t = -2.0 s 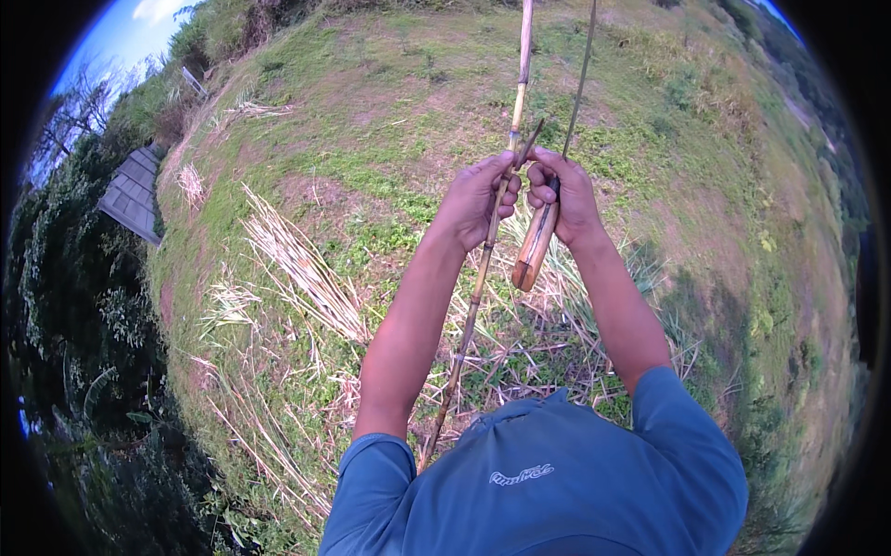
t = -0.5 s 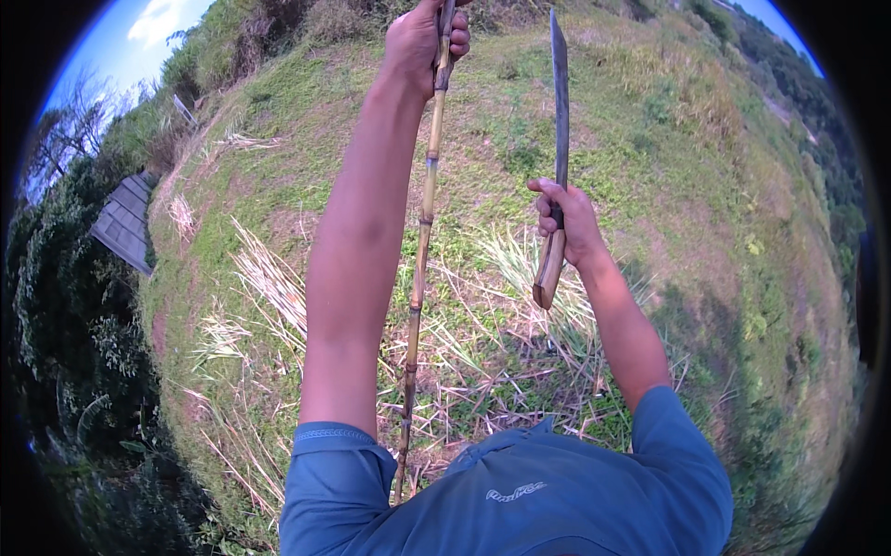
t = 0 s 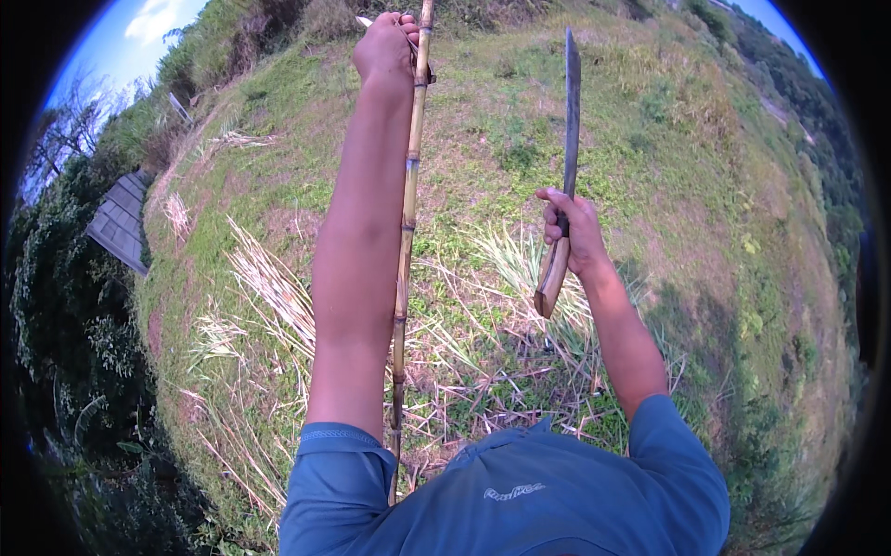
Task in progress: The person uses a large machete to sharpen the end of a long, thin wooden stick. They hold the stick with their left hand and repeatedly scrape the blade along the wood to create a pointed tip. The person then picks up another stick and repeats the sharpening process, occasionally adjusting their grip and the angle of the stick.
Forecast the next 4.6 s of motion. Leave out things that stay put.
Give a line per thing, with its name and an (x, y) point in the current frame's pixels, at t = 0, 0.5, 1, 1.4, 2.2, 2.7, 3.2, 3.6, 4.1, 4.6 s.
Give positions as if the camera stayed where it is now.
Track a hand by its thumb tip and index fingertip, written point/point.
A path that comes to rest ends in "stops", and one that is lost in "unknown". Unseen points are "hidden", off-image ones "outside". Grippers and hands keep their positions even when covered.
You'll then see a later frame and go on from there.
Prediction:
machete with wooden handle: (571, 167) (573, 161) (595, 244) (518, 286) (631, 280) (517, 244) (471, 119) (483, 146) (492, 158) (471, 142)
long yellowish cane stick: (408, 229) (507, 281) (474, 307) (465, 326) (419, 348) (433, 434) (412, 409) (424, 382) (433, 353) (402, 419)
left hand: (410, 7)/(426, 16) (511, 207)/(519, 198) (460, 344)/(470, 359) (457, 341)/(464, 343) (414, 366)/(423, 377) (448, 422)/(444, 424) (420, 458)/(413, 455) (430, 333)/(453, 339) (448, 340)/(435, 337) (381, 469)/(383, 459)
right hand: (559, 187)/(545, 193) (562, 160)/(530, 173) (594, 275)/(600, 256) (550, 352)/(565, 334) (641, 330)/(649, 339) (476, 307)/(489, 308) (436, 166)/(453, 169) (440, 188)/(461, 195) (451, 201)/(468, 210) (444, 166)/(443, 164)

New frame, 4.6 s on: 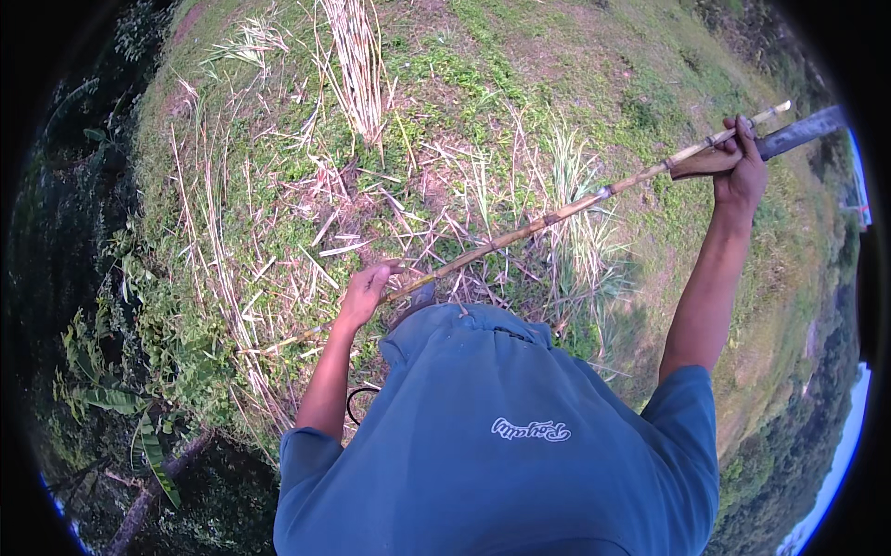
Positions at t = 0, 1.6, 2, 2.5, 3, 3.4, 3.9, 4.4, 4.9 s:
machete with wooden handle: (773, 143) hidden (706, 170) (758, 134) (760, 56) outside outside outside (516, 74)
long yellowish cane stick: (494, 245) (472, 305) (425, 247) (425, 242) (390, 222) (344, 112) (320, 77) (302, 75) (340, 28)
left hand: (392, 273)/(394, 260) (352, 318)/(351, 343) (493, 207)/(482, 225) (389, 267)/(374, 270) (317, 304)/(314, 319) (322, 184)/(320, 193) (312, 363)/(310, 371) (306, 98)/(307, 113) (347, 34)/(322, 41)
right hand: (740, 120)/(736, 115) (827, 148)/(815, 138) (685, 154)/(666, 139) (729, 110)/(718, 101) unknown

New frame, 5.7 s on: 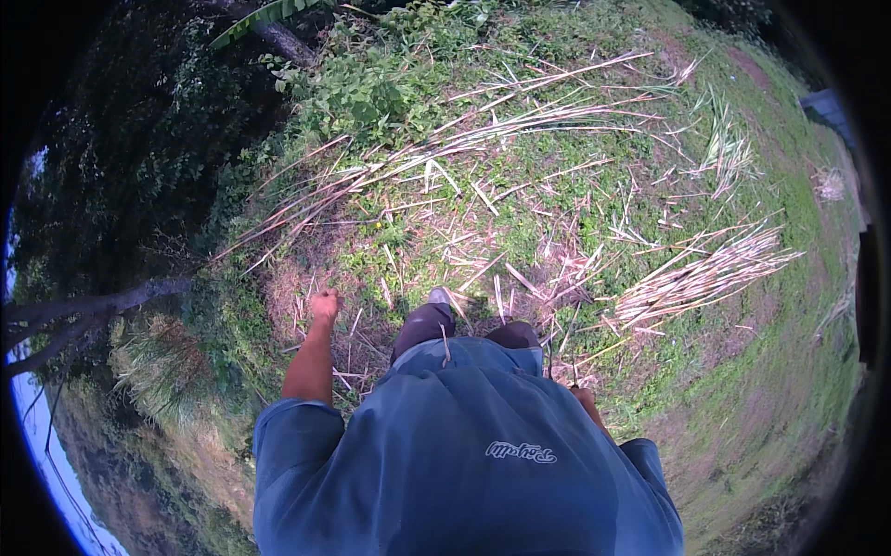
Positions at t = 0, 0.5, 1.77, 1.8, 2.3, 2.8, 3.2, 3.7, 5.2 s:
machete with wooden handle: (575, 378) (548, 230) (452, 104) (453, 100) (416, 134) (475, 218) (556, 415) outside outside
long cane stick with dry husks: hidden hidden (389, 148) (390, 144) (327, 167) (394, 216) (477, 349) (464, 528) outside
left hand: (334, 286)/(337, 290) (332, 345)/(335, 348) (321, 274)/(323, 280) (320, 262)/(321, 266) (277, 201)/(268, 202) (238, 305)/(229, 313) (339, 329)/(330, 319) (452, 512)/(455, 494) unknown
right hand: (565, 392)/(565, 395) (531, 260)/(530, 264) (434, 114)/(436, 114) (432, 112)/(434, 111) (370, 151)/(375, 153) (433, 201)/(431, 194) (528, 382)/(529, 375) outside outside

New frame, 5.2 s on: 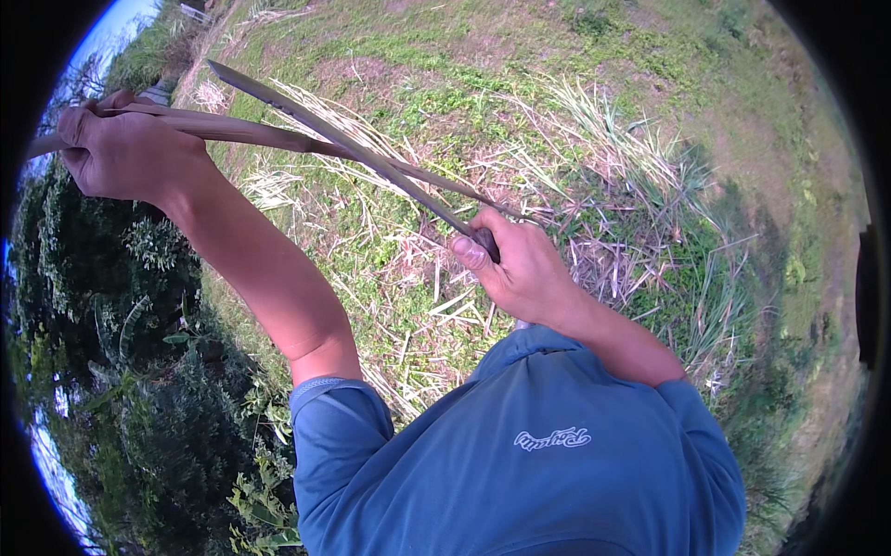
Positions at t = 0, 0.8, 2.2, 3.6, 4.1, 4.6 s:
machete with wooden handle: (373, 163) (457, 247) (513, 251) (500, 251) (504, 255) (554, 251)
long cane stick with dry husks: (278, 138) (266, 246) (265, 243) (268, 219) (284, 229) (314, 221)
left hand: (67, 126)/(83, 110) (63, 283)/(100, 263) (84, 267)/(91, 251) (89, 263)/(104, 242) (265, 239)/(301, 198) (308, 208)/(348, 215)
right hand: (451, 245)/(479, 246) (484, 275)/(503, 297) (516, 266)/(531, 286) (501, 262)/(520, 288) (504, 264)/(522, 285) (556, 239)/(575, 255)

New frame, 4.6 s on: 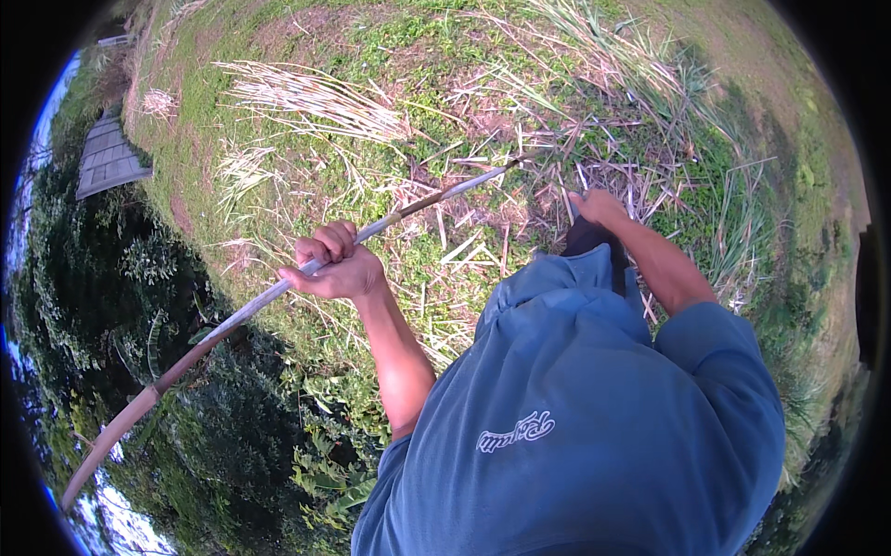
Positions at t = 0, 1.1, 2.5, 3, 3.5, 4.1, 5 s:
machete with wooden handle: (568, 202) (508, 79) (453, 119) (452, 100) (452, 128) (530, 30) (470, 35)
long cane stick with dry husks: (285, 285) (339, 195) (336, 268) (337, 250) (368, 273) (422, 274) (407, 236)
left hand: (273, 274)/(322, 260) (211, 384)/(258, 342) (265, 515)/(266, 446) (274, 528)/(273, 481) (300, 547)/(306, 527) (336, 550)/(343, 538) (383, 485)/(390, 483)
right hand: (569, 191)/(592, 203) (558, 103)/(587, 114) (533, 116)/(572, 117) (529, 114)/(559, 122) (519, 130)/(550, 131) (560, 43)/(591, 58) (528, 59)/(559, 62)

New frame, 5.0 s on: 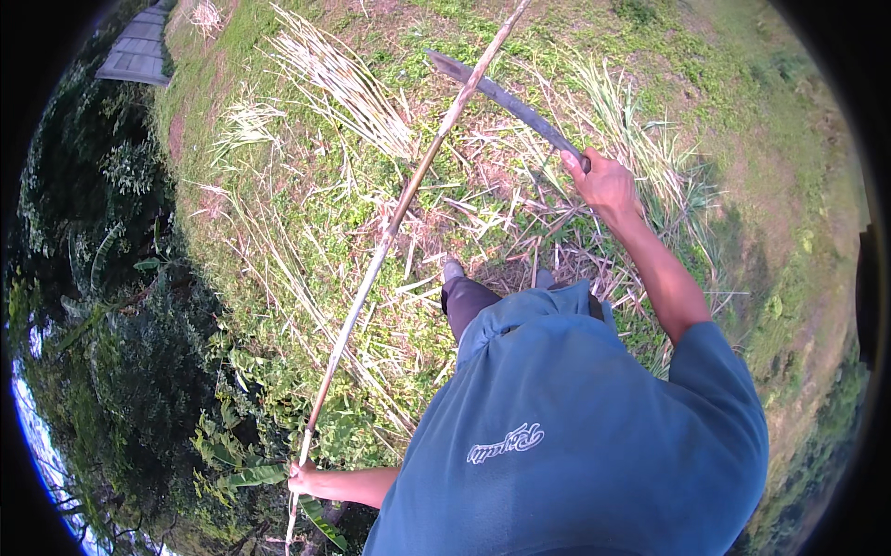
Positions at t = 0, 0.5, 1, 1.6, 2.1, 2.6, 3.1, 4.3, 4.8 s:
machete with wooden handle: (522, 111) (521, 92) (598, 77) (460, 187) (538, 33) (574, 23) (537, 15) (479, 162) (477, 176)
long cane stick with dry husks: (379, 260) (400, 252) (414, 254) (408, 236) (421, 201) (474, 191) (471, 210) (484, 199) (479, 204)
left hand: (286, 483)/(294, 484) (325, 493)/(322, 492) (348, 481)/(341, 486) (376, 430)/(373, 430) (384, 425)/(383, 429) (403, 434)/(403, 442) (407, 361)/(400, 362) (473, 288)/(473, 298) (470, 303)/(464, 324)
right hand: (563, 158)/(588, 169) (561, 116)/(589, 117) (599, 106)/(586, 132) (559, 161)/(563, 153) (605, 72)/(616, 71) (548, 36)/(545, 51) (501, 32)/(501, 49) (583, 157)/(593, 151) (578, 159)/(586, 152)

